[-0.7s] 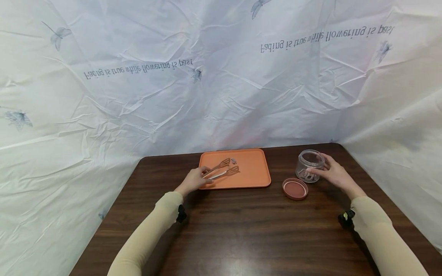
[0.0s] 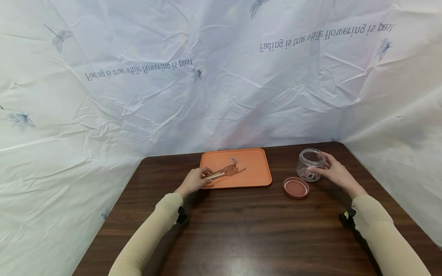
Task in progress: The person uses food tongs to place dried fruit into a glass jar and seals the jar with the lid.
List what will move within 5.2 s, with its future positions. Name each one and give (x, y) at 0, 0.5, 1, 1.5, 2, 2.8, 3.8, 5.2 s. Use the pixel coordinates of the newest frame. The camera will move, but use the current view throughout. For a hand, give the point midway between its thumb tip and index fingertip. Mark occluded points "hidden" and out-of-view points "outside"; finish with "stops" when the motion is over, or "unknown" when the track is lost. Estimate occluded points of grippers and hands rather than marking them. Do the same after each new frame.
metal food tongs: (219, 173) (219, 175) (220, 171) (216, 157) (222, 167) (225, 174) (224, 174) (217, 142)
thin dried fruit strip: (240, 171) (239, 170) (239, 171) (239, 171) (239, 171) (239, 171) (240, 169) (236, 132)
left hand: (214, 178) (214, 180) (215, 176) (211, 163) (218, 172) (223, 179) (221, 179) (215, 146)

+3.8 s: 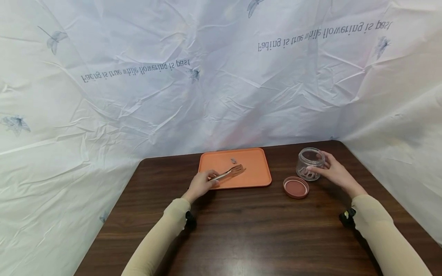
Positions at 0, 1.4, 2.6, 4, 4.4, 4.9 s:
metal food tongs: (223, 175) (216, 143) (266, 134) (289, 147) stops
thin dried fruit strip: (240, 169) (234, 133) (290, 125) (311, 150) hidden hidden
left hand: (221, 180) (214, 146) (263, 138) (289, 148) stops

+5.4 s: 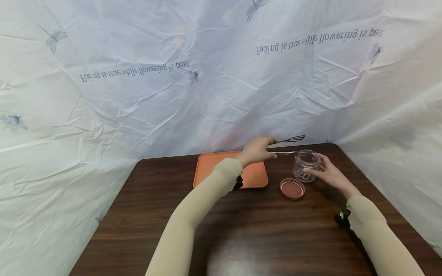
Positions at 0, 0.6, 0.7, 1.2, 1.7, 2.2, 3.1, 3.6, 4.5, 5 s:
metal food tongs: (280, 147) (245, 149) (239, 149) (216, 154) (218, 162) (219, 166) (218, 167) (217, 167) (219, 155) (243, 144)
small curled dried fruit piece: (231, 162) (231, 162) (231, 162) (231, 162) (231, 162) (231, 162) (232, 161) (232, 163) (235, 148) (261, 138)
left hand: (280, 150) (245, 152) (238, 152) (215, 157) (216, 166) (217, 171) (216, 171) (215, 171) (219, 158) (243, 147)

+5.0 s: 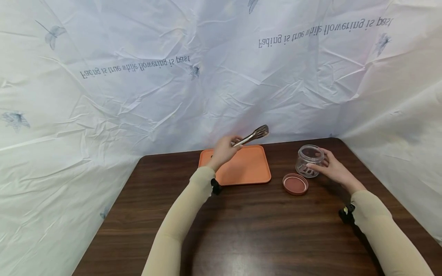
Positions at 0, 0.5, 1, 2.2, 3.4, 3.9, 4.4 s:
metal food tongs: (245, 140) (275, 135) (292, 142) (291, 151) (292, 154) (282, 149) (253, 142)
small curled dried fruit piece: (264, 133) (296, 128) (317, 140) (314, 153) hidden hidden hidden
left hand: (246, 143) (274, 138) (290, 145) (290, 154) (291, 157) (282, 152) (252, 145)

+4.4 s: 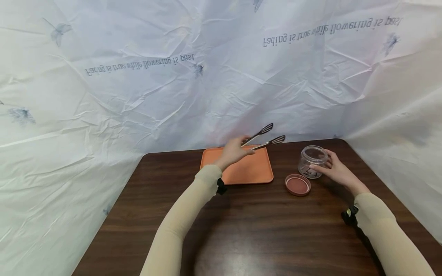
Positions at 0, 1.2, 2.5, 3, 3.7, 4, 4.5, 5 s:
metal food tongs: (256, 142) (170, 158) (178, 166) (178, 166) (176, 172) stops
left hand: (256, 145) (169, 161) (175, 172) (177, 169) (213, 156) (236, 153) (268, 155) (286, 165)

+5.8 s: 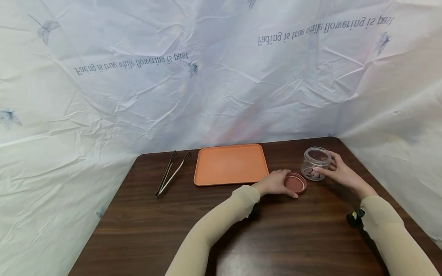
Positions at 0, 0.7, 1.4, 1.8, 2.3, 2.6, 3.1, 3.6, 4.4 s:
clear glass jar: (316, 163) (317, 165) (305, 178) (289, 188) (279, 193) (280, 193) (281, 194) (283, 197) (283, 197)
reddish-brown jar lid: (294, 183) (285, 179) (255, 183) (236, 186) (245, 185) (250, 183) (258, 178) (282, 185) (280, 187)
left hand: (297, 183) (288, 179) (260, 187) (241, 190) (248, 187) (253, 185) (264, 177) (293, 184) (286, 188)
right hand: (327, 159) (327, 161) (314, 175) (296, 186) (284, 192) stops

